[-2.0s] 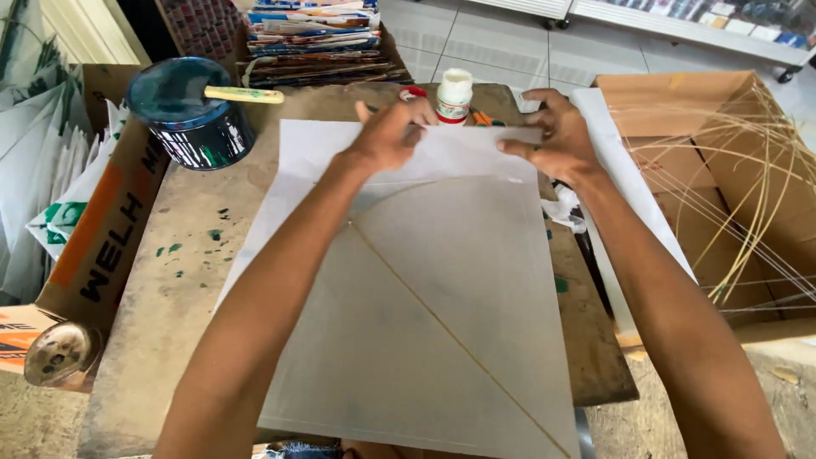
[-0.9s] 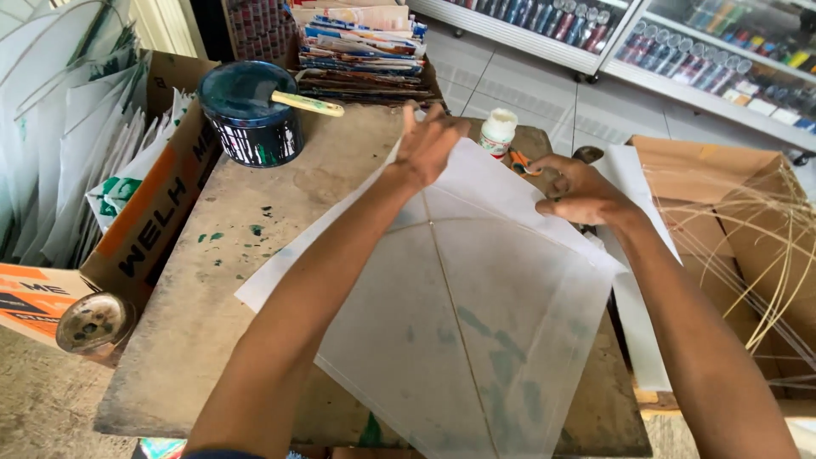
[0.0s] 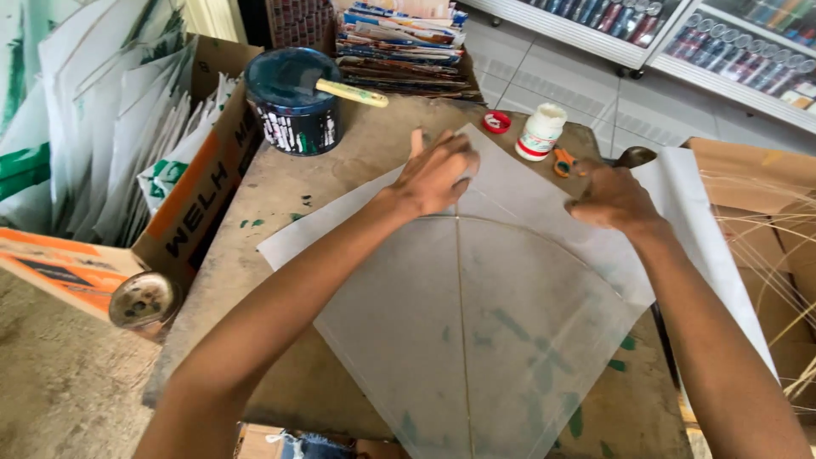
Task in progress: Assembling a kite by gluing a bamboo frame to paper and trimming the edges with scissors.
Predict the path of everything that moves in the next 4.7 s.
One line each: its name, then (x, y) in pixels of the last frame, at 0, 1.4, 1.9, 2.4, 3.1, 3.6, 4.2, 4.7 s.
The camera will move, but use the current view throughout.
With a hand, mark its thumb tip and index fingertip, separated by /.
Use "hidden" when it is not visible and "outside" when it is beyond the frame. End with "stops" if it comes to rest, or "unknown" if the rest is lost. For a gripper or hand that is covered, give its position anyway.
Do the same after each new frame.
left hand: (466, 181)/(470, 174) (310, 284)/(307, 252) (300, 290)/(291, 257) (290, 287)/(289, 262) (289, 289)/(286, 272) (291, 288)/(289, 270) (293, 287)/(294, 263) (293, 288)/(294, 263)
right hand: (576, 210)/(568, 173) (332, 247)/(317, 228) (323, 249)/(306, 226) (321, 249)/(304, 229) (317, 259)/(292, 240) (314, 260)/(287, 240) (328, 256)/(287, 240) (332, 256)/(288, 240)

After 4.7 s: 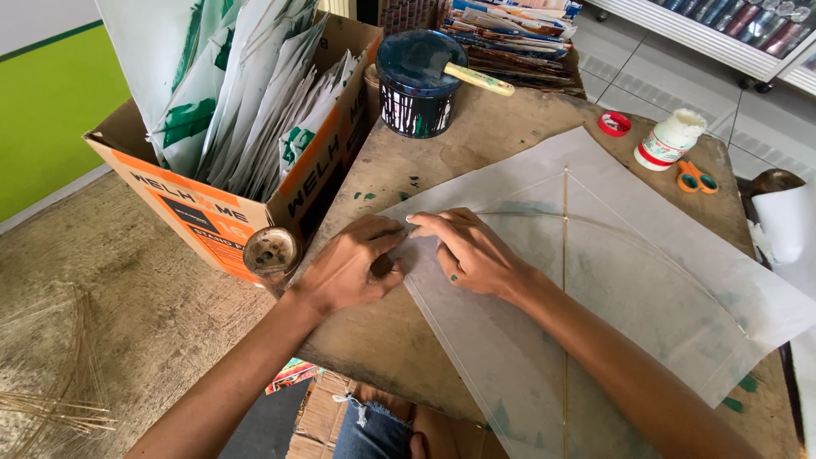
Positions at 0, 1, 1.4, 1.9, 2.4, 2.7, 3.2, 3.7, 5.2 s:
white paper kite with bamboo frame: (584, 289) (584, 289) (586, 290) (587, 288) (582, 290) (586, 297) (562, 294) (535, 290) (530, 287)
left hand: (402, 262)/(405, 240) (398, 261)/(393, 251) (402, 267)/(405, 242) (402, 269)/(412, 238) (404, 267)/(414, 239) (419, 252)/(424, 232) (523, 217)/(522, 211) (503, 214)/(498, 211) (521, 209)/(523, 173)
right hand: (444, 239)/(408, 216) (449, 235)/(415, 212) (451, 236)/(417, 211) (455, 233)/(423, 207) (455, 231)/(425, 206) (526, 199)/(528, 170) (597, 236)/(594, 203) (569, 226)/(563, 201) (534, 221)/(545, 174)

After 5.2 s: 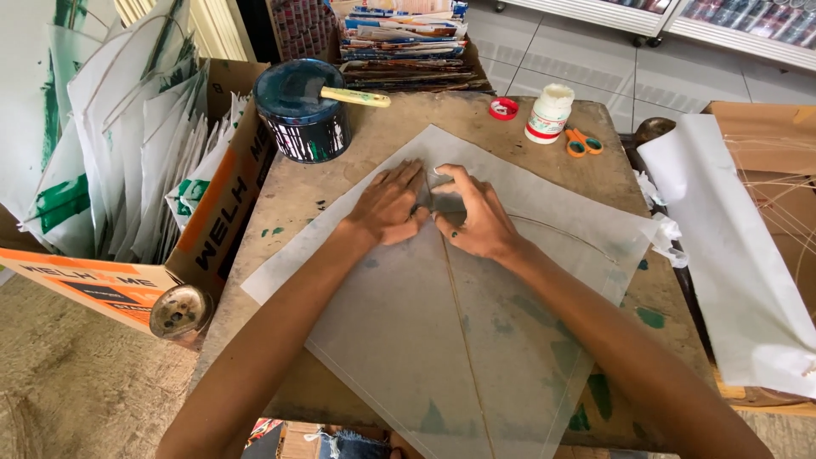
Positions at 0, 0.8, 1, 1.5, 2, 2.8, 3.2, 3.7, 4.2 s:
right hand: (437, 218)/(435, 173) (436, 222)/(440, 168) (437, 220)/(440, 167) (438, 220)/(438, 167) (438, 219)/(438, 167) (447, 213)/(448, 167) (454, 205)/(450, 175) (442, 177)/(423, 159) (442, 182)/(422, 162)

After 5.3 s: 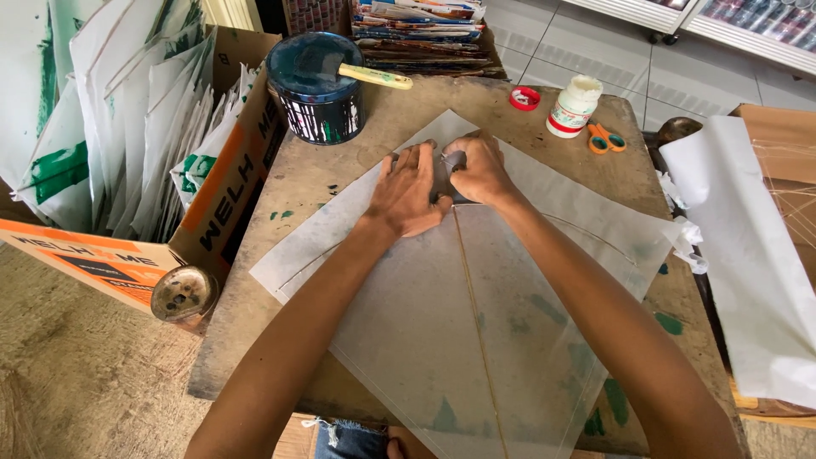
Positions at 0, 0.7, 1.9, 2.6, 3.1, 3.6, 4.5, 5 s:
left hand: (442, 201)/(433, 155) (443, 202)/(442, 156) (443, 201)/(443, 158) (439, 200)/(442, 157) (443, 199)/(449, 163) (429, 205)/(444, 200) (452, 237)/(451, 214) (441, 245)/(445, 246)
right hand: (459, 169)/(444, 154) (463, 177)/(465, 138) (459, 184)/(471, 142) (463, 192)/(471, 146) (468, 196)/(478, 152) (487, 240)/(471, 194) (492, 265)/(465, 214) (491, 276)/(463, 228)

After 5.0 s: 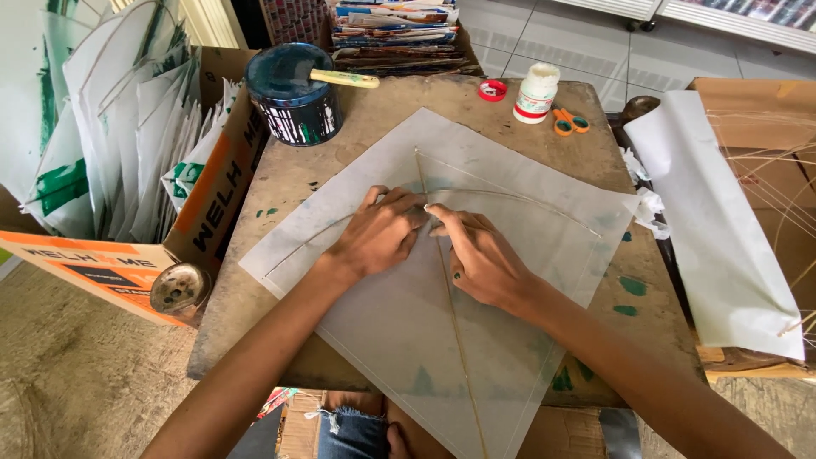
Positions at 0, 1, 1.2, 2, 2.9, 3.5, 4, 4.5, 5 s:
white paper kite with bamboo frame: (440, 258) (442, 259) (441, 257) (440, 256) (440, 261) (443, 261) (445, 263) (448, 272) (427, 278)
left hand: (413, 229)/(418, 230) (420, 245)/(430, 246) (418, 243)/(433, 244) (418, 255)/(431, 257) (421, 267)/(426, 273) (451, 229)/(452, 231) (464, 191)/(464, 189) (444, 194)/(445, 193) (418, 198)/(422, 191)
right hand: (457, 251)/(428, 209) (470, 266)/(444, 226) (471, 270)/(440, 227) (472, 277)/(440, 251) (486, 300)/(450, 277) (508, 256)/(507, 209) (542, 217)/(546, 177) (516, 192)/(518, 157) (512, 197)/(498, 159)

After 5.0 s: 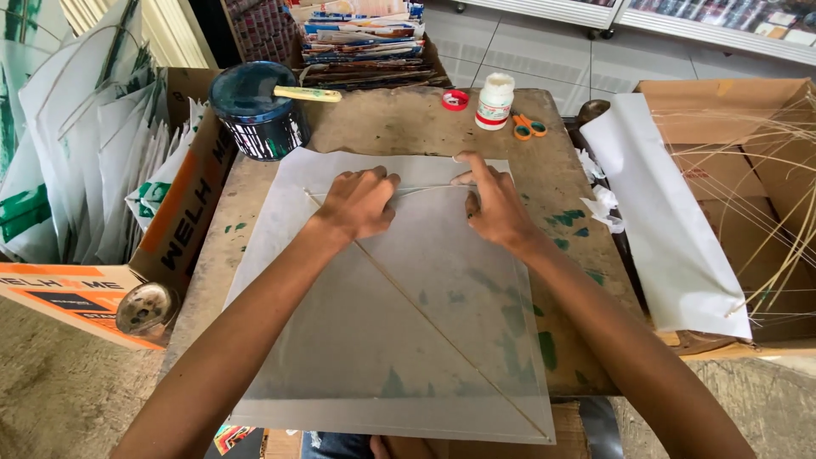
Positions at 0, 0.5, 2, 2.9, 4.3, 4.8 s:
left hand: (383, 205)/(386, 198) (425, 214)/(433, 189) (458, 215)/(458, 197) (460, 219)/(458, 203) (460, 220)/(461, 208) (459, 218)/(458, 210)
right hand: (472, 199)/(455, 164) (472, 202)/(453, 168) (491, 202)/(470, 158) (500, 205)/(479, 158) (511, 211)/(488, 164) (512, 210)/(489, 160)

